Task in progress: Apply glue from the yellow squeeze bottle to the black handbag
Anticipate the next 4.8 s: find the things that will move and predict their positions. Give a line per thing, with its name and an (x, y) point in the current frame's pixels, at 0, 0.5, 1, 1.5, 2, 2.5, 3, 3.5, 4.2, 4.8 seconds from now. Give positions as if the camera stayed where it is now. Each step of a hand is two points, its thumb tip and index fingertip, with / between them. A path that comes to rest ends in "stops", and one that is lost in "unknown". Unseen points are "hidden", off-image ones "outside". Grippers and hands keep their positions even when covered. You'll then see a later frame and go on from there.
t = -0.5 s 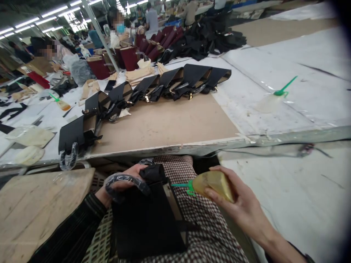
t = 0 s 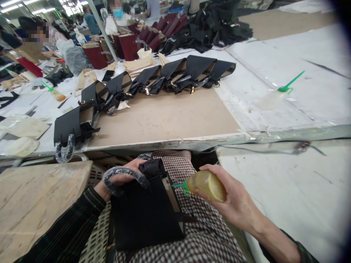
yellow squeeze bottle with green nozzle: (205, 186) (204, 183) (203, 184) (206, 195) (208, 208) (208, 197) (218, 189) (204, 186) (209, 186) (208, 199)
black handbag with plastic-wrapped handles: (146, 209) (147, 209) (146, 211) (147, 213) (147, 213) (147, 212) (152, 198) (148, 203) (149, 207) (149, 213)
left hand: (152, 178)/(158, 173) (155, 181)/(164, 172) (154, 180)/(160, 174) (152, 183)/(160, 174) (153, 184)/(161, 175) (152, 185)/(156, 184) (145, 194)/(157, 194) (143, 209)/(157, 207) (141, 215)/(156, 214) (141, 227)/(159, 225)
right hand: (198, 189)/(200, 171) (198, 188)/(204, 168) (196, 188)/(203, 168) (199, 196)/(203, 177) (203, 211)/(202, 191) (202, 195)/(204, 189) (214, 188)/(216, 176) (199, 186)/(202, 175) (204, 184)/(207, 175) (203, 193)/(204, 194)

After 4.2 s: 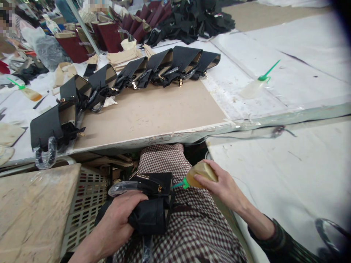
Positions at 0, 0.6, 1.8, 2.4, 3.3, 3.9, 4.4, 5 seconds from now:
yellow squeeze bottle with green nozzle: (200, 175) (200, 187) (203, 193) (203, 187) (208, 193) (214, 204) (222, 202) (221, 200)
left hand: (136, 212)/(150, 209) (136, 224)/(154, 219) (138, 216)/(152, 214) (139, 217)/(154, 215) (139, 216)/(154, 214) (141, 208)/(147, 211) (139, 204)/(146, 198) (139, 201)/(146, 195)
right hand: (195, 174)/(198, 165) (195, 182)/(196, 183) (198, 190)/(199, 180) (199, 181)/(201, 181) (203, 188)/(204, 187) (212, 199)/(206, 189) (224, 197)/(215, 184) (226, 190)/(214, 194)

